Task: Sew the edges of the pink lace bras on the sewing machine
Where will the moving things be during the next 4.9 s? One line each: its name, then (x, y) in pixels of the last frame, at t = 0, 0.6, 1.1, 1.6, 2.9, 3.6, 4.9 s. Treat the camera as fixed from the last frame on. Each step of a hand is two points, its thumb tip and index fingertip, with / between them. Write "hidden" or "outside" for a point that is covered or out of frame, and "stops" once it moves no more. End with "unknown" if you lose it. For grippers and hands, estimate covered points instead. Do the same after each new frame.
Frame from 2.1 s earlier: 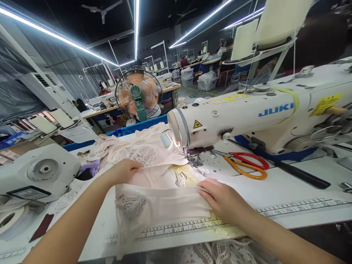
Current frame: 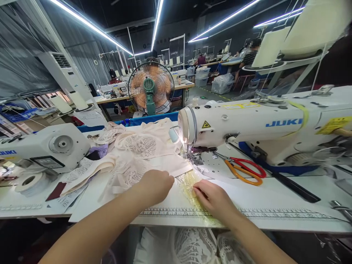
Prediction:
pink lace bra: (135, 177) (148, 169) (149, 173) (140, 176) (131, 182) (131, 177) (131, 178)
left hand: (165, 185)/(166, 187) (175, 154)/(174, 157) (171, 159)/(168, 163) (165, 191)/(170, 189) (162, 187)/(162, 176) (167, 181)/(169, 171) unknown
right hand: (196, 187)/(194, 193) (197, 185)/(194, 190) (197, 185)/(196, 190) (215, 174)/(212, 177) (250, 169)/(246, 176) (176, 161)/(178, 167) (175, 167)/(171, 168)

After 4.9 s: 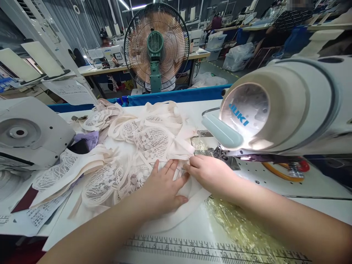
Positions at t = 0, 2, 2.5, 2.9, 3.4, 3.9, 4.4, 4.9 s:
pink lace bra: (131, 185) (137, 179) (132, 180) (129, 181) (143, 183) (144, 184) (147, 188) (146, 189)
small gray metal ruler: (184, 163) (195, 166) (261, 184) (341, 205) outside stops
right hand: (195, 171)/(189, 171) (210, 167)/(201, 169) unknown

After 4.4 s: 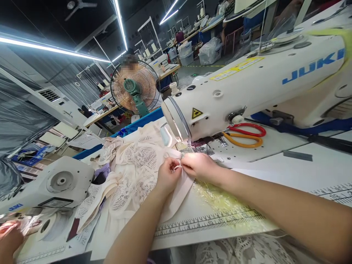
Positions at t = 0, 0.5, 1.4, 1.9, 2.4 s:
left hand: (179, 169)/(178, 166) (177, 169)/(177, 166) (176, 170)/(178, 168) (181, 170)/(182, 173) unknown
right hand: (183, 166)/(185, 169) (184, 165)/(182, 167) (186, 162)/(187, 163) (180, 161)/(177, 162) (190, 181)/(178, 165)

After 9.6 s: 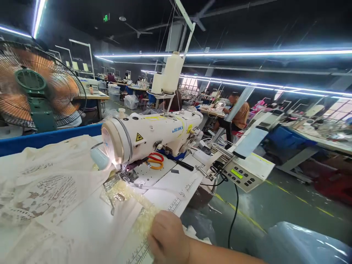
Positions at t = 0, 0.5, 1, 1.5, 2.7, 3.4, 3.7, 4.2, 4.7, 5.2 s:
metal bobbin case: hidden hidden (191, 251) (179, 219) (186, 218) (162, 204) stops
small metal bobbin: hidden hidden hidden hidden hidden (198, 185) hidden hidden hidden outside
right hand: (151, 236)/(155, 244) outside (201, 220)/(198, 244) (196, 208)/(198, 218) (210, 221)/(195, 212) (212, 191)/(207, 188) (204, 190)/(188, 193) (219, 254)/outside outside outside

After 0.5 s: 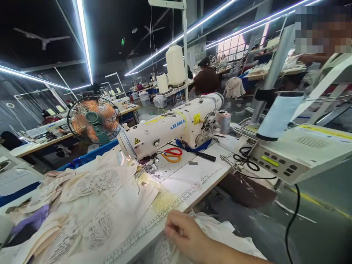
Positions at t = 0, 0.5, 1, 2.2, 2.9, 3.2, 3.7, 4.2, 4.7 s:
metal bobbin case: hidden (194, 226) (186, 201) (193, 202) (174, 190) stops
small metal bobbin: hidden hidden hidden hidden (190, 173) hidden hidden hidden outside
right hand: (163, 228)/(169, 234) (193, 201)/(188, 217) (195, 193)/(194, 200) (204, 203)/(196, 196) (201, 178)/(192, 175) (195, 177)/(183, 179) (221, 234)/(212, 245) outside outside/(228, 263)

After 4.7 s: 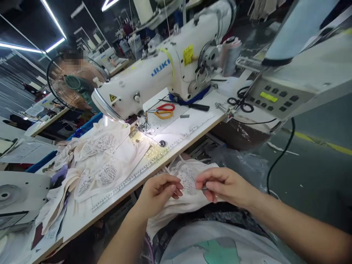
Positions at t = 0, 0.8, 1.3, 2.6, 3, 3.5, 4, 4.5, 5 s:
small metal bobbin: (205, 189) (151, 53) (145, 50) hidden hidden hidden hidden hidden hidden
left hand: (178, 187)/(182, 184) (140, 65)/(141, 61) (145, 52)/(143, 50) (147, 45)/(145, 35) (137, 30)/(143, 27) (135, 67)/(143, 67) (134, 67)/(141, 71) stops
right hand: (205, 188)/(196, 186) (150, 56)/(148, 56) (143, 14)/(145, 10) (144, 25)/(153, 9) (130, 27)/(139, 37) (151, 49)/(153, 48) (141, 56)/(142, 52) (143, 56)/(144, 52) (146, 60)/(147, 57)

